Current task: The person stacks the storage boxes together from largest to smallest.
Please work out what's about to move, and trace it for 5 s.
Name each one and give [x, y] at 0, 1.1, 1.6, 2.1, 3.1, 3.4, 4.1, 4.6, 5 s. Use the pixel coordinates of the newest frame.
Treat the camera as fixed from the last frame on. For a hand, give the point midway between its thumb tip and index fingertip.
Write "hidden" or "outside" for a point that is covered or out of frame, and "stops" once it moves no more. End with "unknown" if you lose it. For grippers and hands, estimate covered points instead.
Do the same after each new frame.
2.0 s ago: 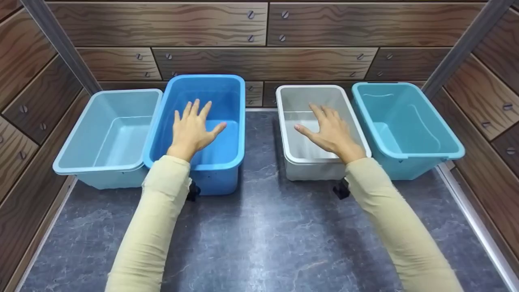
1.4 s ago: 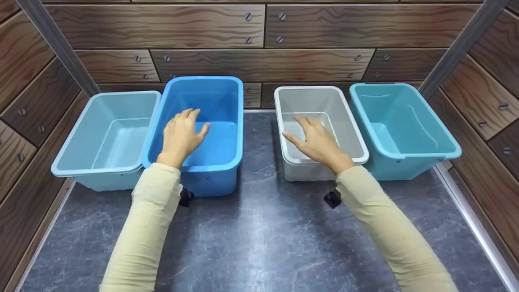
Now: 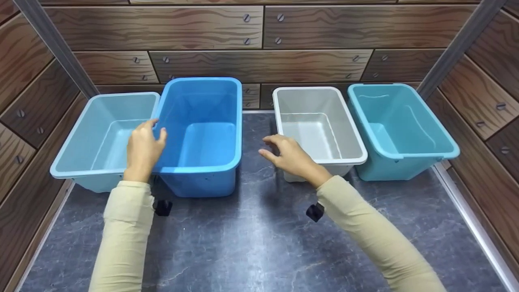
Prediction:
left hand: [171, 128] [161, 134] [162, 136] [161, 137] [164, 139] [166, 139] [166, 139] [167, 140] [171, 141]
right hand: [269, 150] [251, 156] [248, 157] [243, 158] [246, 159] [248, 159] [251, 150] [252, 150] [256, 151]

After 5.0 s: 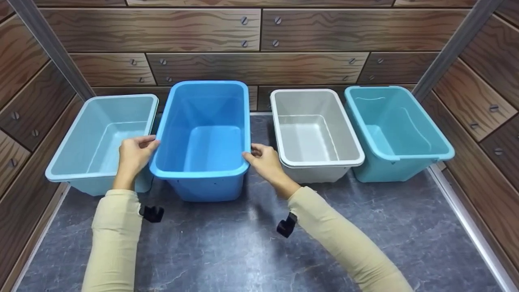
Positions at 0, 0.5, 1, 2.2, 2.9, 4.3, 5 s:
large blue plastic bin: [204, 138] [208, 138] [210, 138] [216, 140] [219, 141] [227, 142] [234, 144]
left hand: [168, 144] [174, 144] [176, 145] [181, 146] [184, 148] [190, 150] [197, 152]
right hand: [254, 153] [257, 154] [260, 154] [268, 150] [271, 151] [278, 153] [285, 156]

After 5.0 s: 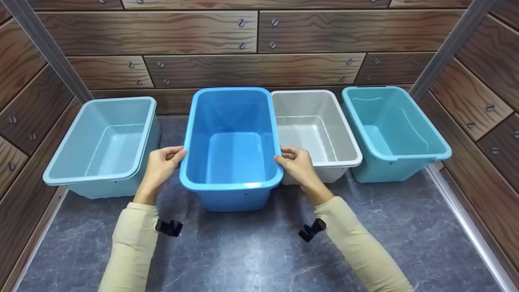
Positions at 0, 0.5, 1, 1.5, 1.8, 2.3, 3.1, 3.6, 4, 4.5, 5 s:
large blue plastic bin: [232, 146] [233, 147] [234, 147] [234, 151] [235, 152] [235, 154] [236, 159] [236, 159] [236, 160] [236, 163] [236, 166]
left hand: [195, 154] [196, 151] [198, 152] [198, 156] [198, 157] [198, 160] [197, 165] [197, 162] [197, 164] [196, 166] [196, 169]
right hand: [283, 157] [285, 153] [285, 155] [287, 158] [287, 161] [288, 164] [290, 168] [290, 161] [290, 164] [290, 167] [291, 170]

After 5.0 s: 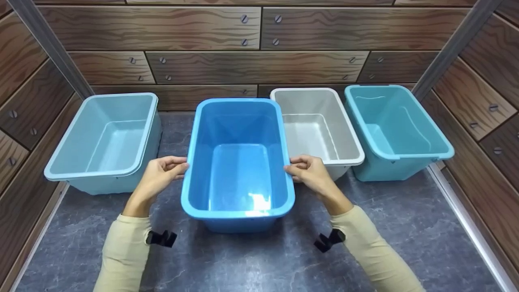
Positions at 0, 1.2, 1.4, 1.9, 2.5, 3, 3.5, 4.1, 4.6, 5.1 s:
left hand: [198, 166] [197, 172] [197, 173] [197, 174] [195, 170] [193, 167] [192, 164] [194, 157] [200, 151] [204, 145]
right hand: [293, 168] [294, 174] [294, 175] [295, 176] [299, 174] [310, 172] [323, 172] [337, 171] [353, 169] [360, 169]

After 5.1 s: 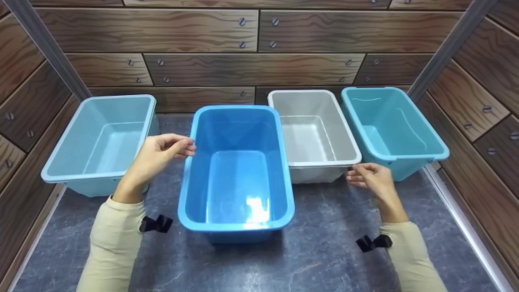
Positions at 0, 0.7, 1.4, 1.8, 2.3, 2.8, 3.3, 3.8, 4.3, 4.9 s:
left hand: [202, 147] [214, 142] [231, 137] [240, 138] [253, 140] [261, 141] [268, 142] [273, 143] [277, 144] [283, 143]
right hand: [357, 170] [362, 168] [360, 165] [358, 164] [357, 164] [358, 164] [360, 164] [363, 164] [364, 164] [368, 163]

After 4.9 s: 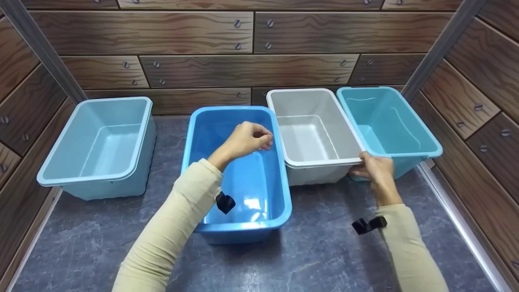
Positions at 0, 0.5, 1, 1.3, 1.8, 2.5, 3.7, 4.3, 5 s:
white plastic bin: [314, 134] [316, 134] [322, 131] [321, 130] [323, 130] [323, 129] [324, 127] [324, 128] [328, 132]
left hand: [279, 143] [284, 143] [289, 142] [290, 142] [291, 138] [291, 134] [298, 135] stops
right hand: [364, 161] [367, 161] [371, 160] [373, 159] [375, 157] [378, 157] [381, 156] [378, 153] [378, 139]

